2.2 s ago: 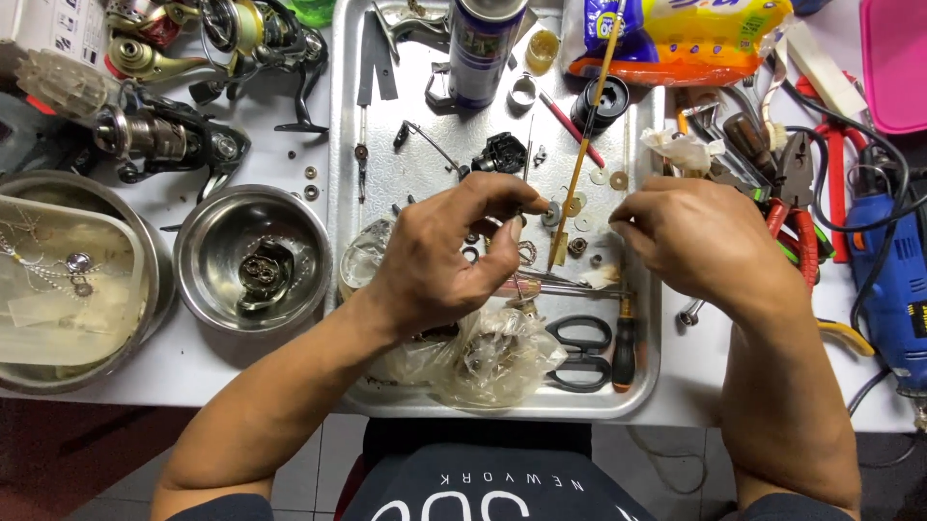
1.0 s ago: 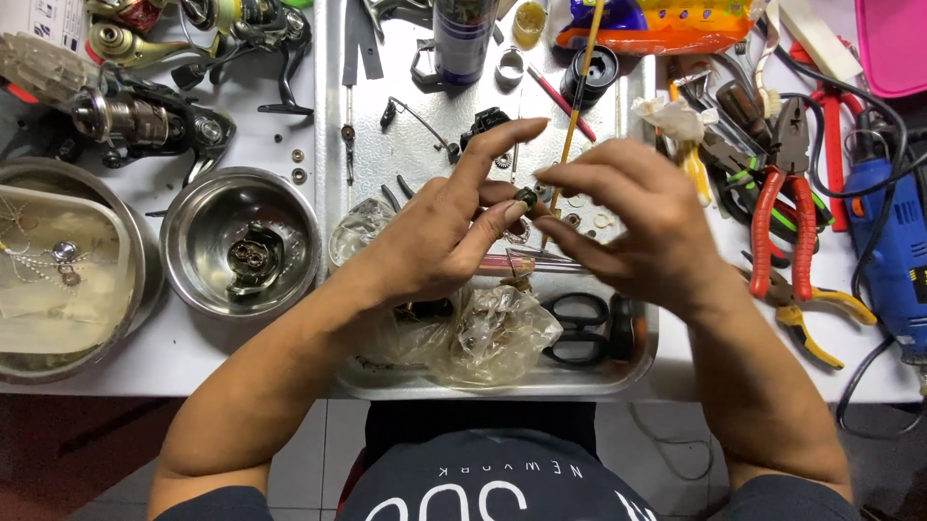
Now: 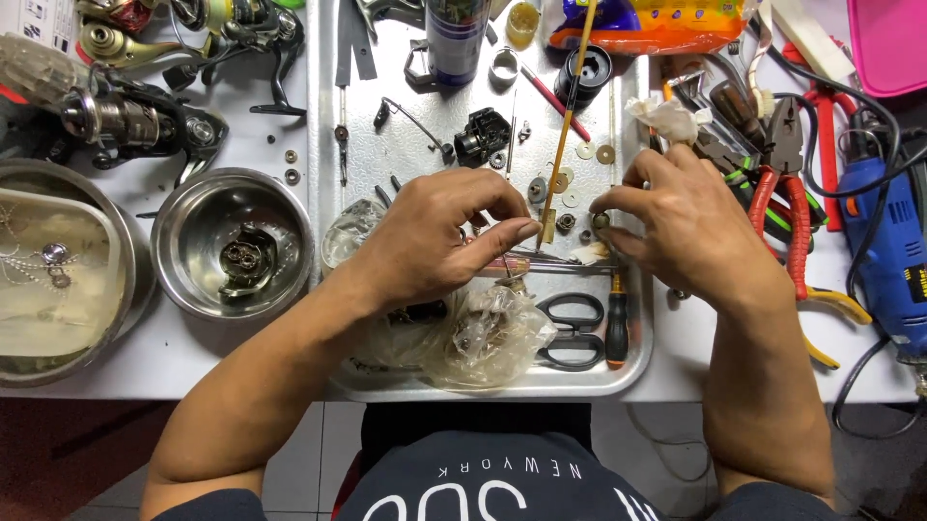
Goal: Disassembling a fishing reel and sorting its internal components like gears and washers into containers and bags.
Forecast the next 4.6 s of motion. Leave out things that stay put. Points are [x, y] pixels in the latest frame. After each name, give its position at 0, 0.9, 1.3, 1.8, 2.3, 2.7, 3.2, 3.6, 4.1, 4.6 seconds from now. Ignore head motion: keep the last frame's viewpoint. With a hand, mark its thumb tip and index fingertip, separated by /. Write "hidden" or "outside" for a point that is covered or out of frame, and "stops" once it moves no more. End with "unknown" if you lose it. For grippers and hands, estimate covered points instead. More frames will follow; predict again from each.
right hand: [602, 237]/[600, 205] [588, 256]/[588, 221] [603, 241]/[606, 212] [603, 233]/[608, 215] [610, 239]/[613, 207] [609, 241]/[615, 205] [606, 244]/[594, 212] [590, 239]/[600, 213] [603, 211]/[606, 187] [589, 241]/[596, 214]

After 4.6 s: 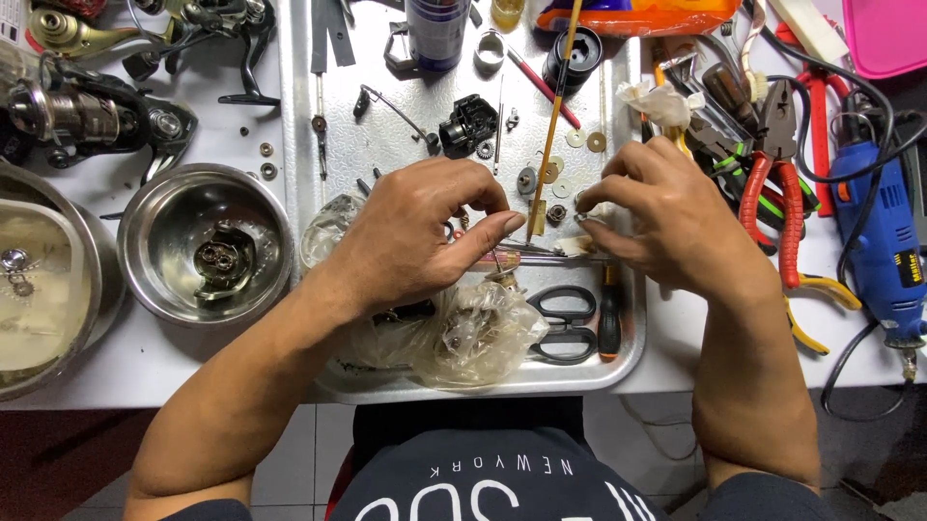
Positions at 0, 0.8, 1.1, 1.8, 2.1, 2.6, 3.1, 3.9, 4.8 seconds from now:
small ring bearing: [579, 217] [541, 261] [548, 265] [542, 262] [515, 254] [473, 242] [436, 232] [440, 219] [460, 234]
brass pinion shaft: hidden hidden [458, 204] [458, 204] [458, 204] [458, 204] [458, 204] [465, 216] [469, 234]
left hand: [517, 221]/[497, 219] [531, 271]/[548, 251] [531, 278]/[559, 256] [530, 279]/[541, 263] [492, 226]/[490, 228] [458, 227]/[443, 219] [426, 253]/[430, 227] [446, 231]/[439, 210] [466, 241]/[456, 220]
right hand: [581, 234]/[588, 206] [553, 271]/[547, 246] [552, 277]/[556, 246] [551, 279]/[563, 234] [609, 167]/[626, 195] [583, 172]/[596, 152] [458, 220]/[488, 206] [485, 228]/[498, 223] [476, 239]/[477, 230]

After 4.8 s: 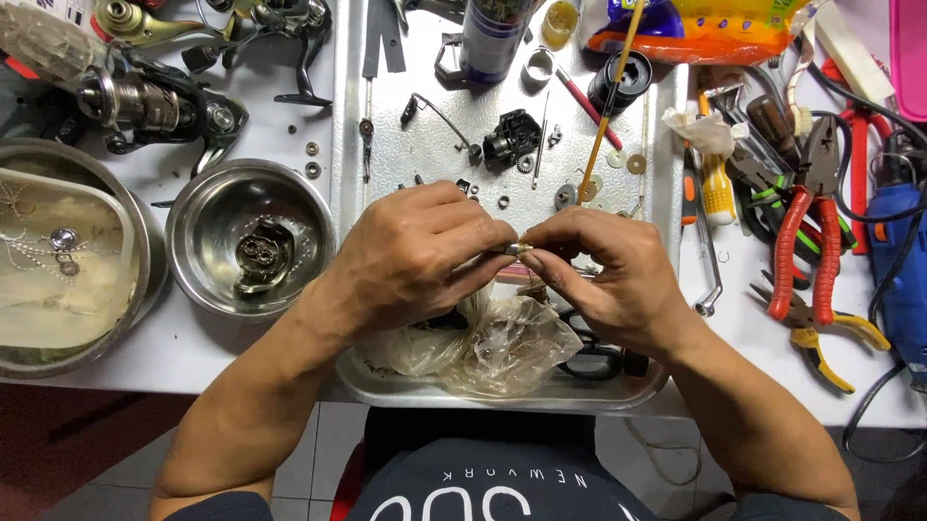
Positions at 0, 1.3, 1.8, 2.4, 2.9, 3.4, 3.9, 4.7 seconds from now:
small ring bearing: [513, 249] [526, 281] [529, 286] [516, 279] [481, 286] [490, 330] [497, 368] [498, 353]
brass pinion shaft: [523, 250] [539, 290] [532, 289] [534, 272] [607, 221] [539, 298] hidden hidden
left hand: [517, 256]/[509, 235] [538, 292]/[530, 262] [530, 282]/[530, 267] [528, 287]/[519, 263] [477, 299]/[482, 287] [481, 333]/[498, 309] [488, 387]/[494, 369] [497, 357]/[507, 343]
right hand: [527, 255]/[527, 246] [543, 280]/[514, 274] [542, 278]/[525, 272] [549, 271]/[533, 264] [627, 221]/[624, 209] [553, 295]/[545, 303] [545, 369]/[529, 309] [573, 345]/[588, 333]

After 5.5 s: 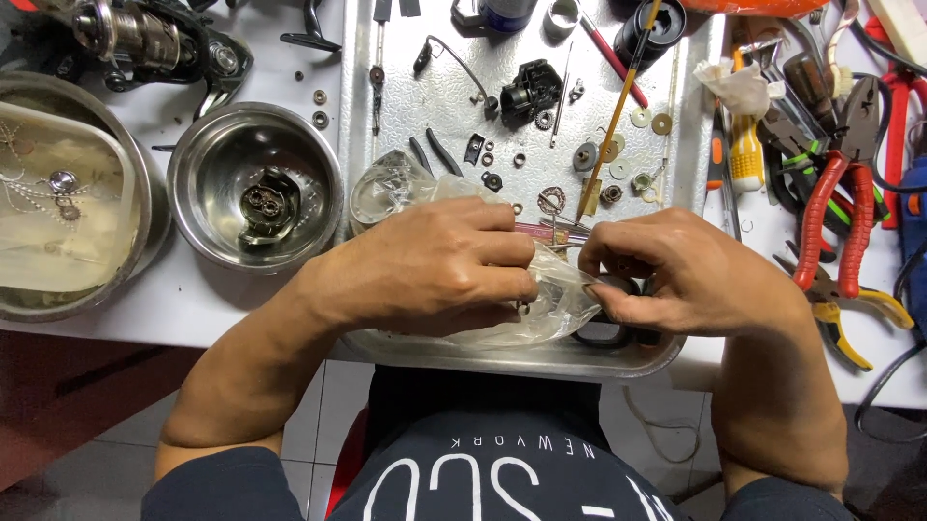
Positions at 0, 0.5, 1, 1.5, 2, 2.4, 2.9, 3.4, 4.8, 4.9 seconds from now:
clear plastic bag of metal gears: [547, 300] [538, 306] [501, 310] [495, 344] stops
clear plastic bag of black reel parts: [452, 200] [452, 200] [413, 274] [393, 273] [382, 273] [392, 270] [389, 270] [409, 281] [399, 285] [394, 284]
left hand: [530, 312]/[522, 284] [494, 332]/[482, 311] [357, 296]/[393, 281] [355, 325]/[350, 336] [391, 355]/[334, 319] [387, 299]/[347, 250] [382, 311]/[370, 297] [419, 345]/[388, 322] [367, 298]/[342, 288] [364, 296]/[344, 290]
right hand: [590, 296]/[591, 279] [601, 258]/[582, 248] [484, 337]/[502, 313] [434, 302]/[427, 214] [430, 285]/[431, 269] [441, 299]/[436, 274] [454, 276]/[433, 270] [456, 260]/[446, 242] [463, 291]/[466, 278] [460, 275]/[475, 275]

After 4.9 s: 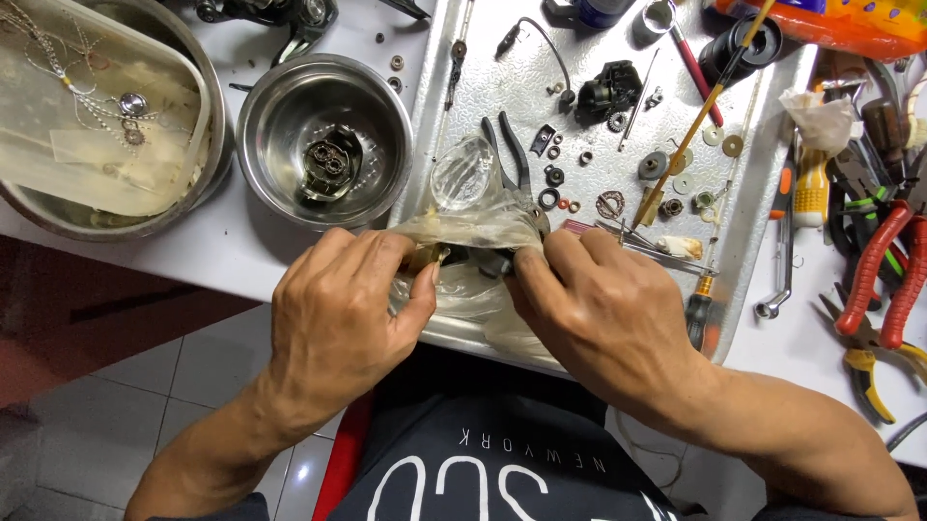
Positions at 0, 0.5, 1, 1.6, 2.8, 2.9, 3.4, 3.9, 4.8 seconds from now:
clear plastic bag of black reel parts: [471, 258] [464, 254] [456, 251] [458, 277] [482, 278] [484, 276] [483, 276] [490, 275] [508, 277]
left hand: [429, 267]/[411, 257] [427, 253]/[398, 244] [439, 254]/[402, 249] [409, 311]/[416, 312] [463, 348]/[460, 320] [469, 345]/[456, 329] [474, 400]/[483, 333] [482, 382]/[492, 322] [494, 223]/[495, 194]
right hand: [527, 261]/[543, 263] [505, 312]/[474, 289] [484, 289]/[456, 257] [497, 325]/[469, 295] [531, 293]/[549, 289] [506, 322]/[539, 295] [507, 319]/[529, 300] [563, 286]/[578, 257] [541, 261]/[557, 200]

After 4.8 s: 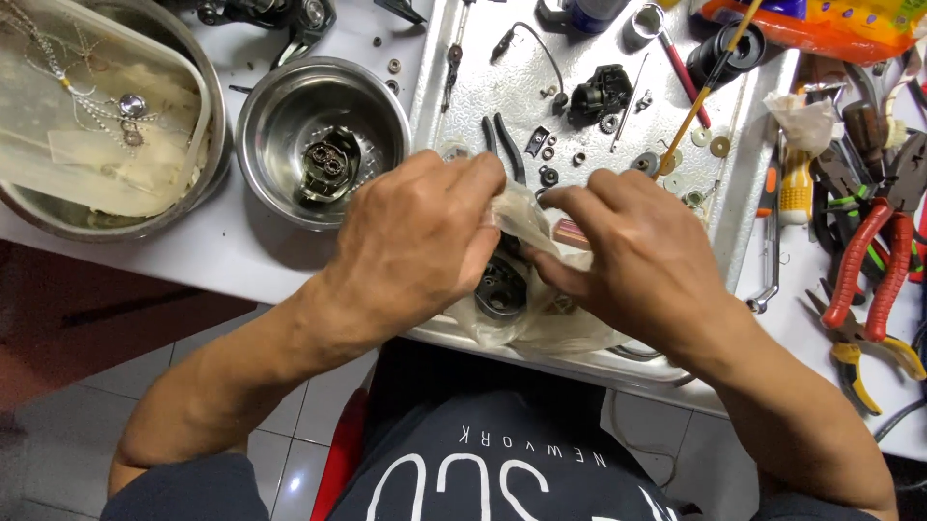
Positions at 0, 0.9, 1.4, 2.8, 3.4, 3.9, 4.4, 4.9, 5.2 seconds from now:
clear plastic bag of black reel parts: [504, 272] [500, 251] [510, 250] [514, 259] [502, 256] [500, 259] [490, 255] [487, 255] [502, 267]
left hand: [490, 219]/[491, 190] [523, 179]/[507, 172] [490, 213]/[492, 142] [492, 241]/[510, 128] [480, 231]/[504, 133] [483, 232]/[485, 122] [471, 192]/[493, 140] [443, 211]/[493, 151] [459, 234]/[496, 179]
right hand: [537, 257]/[552, 197] [504, 242]/[538, 232] [509, 305]/[502, 282] [523, 329]/[498, 281] [516, 273]/[529, 225] [505, 302]/[479, 268] [487, 258]/[497, 198] [517, 243]/[510, 220] [567, 268]/[539, 255]

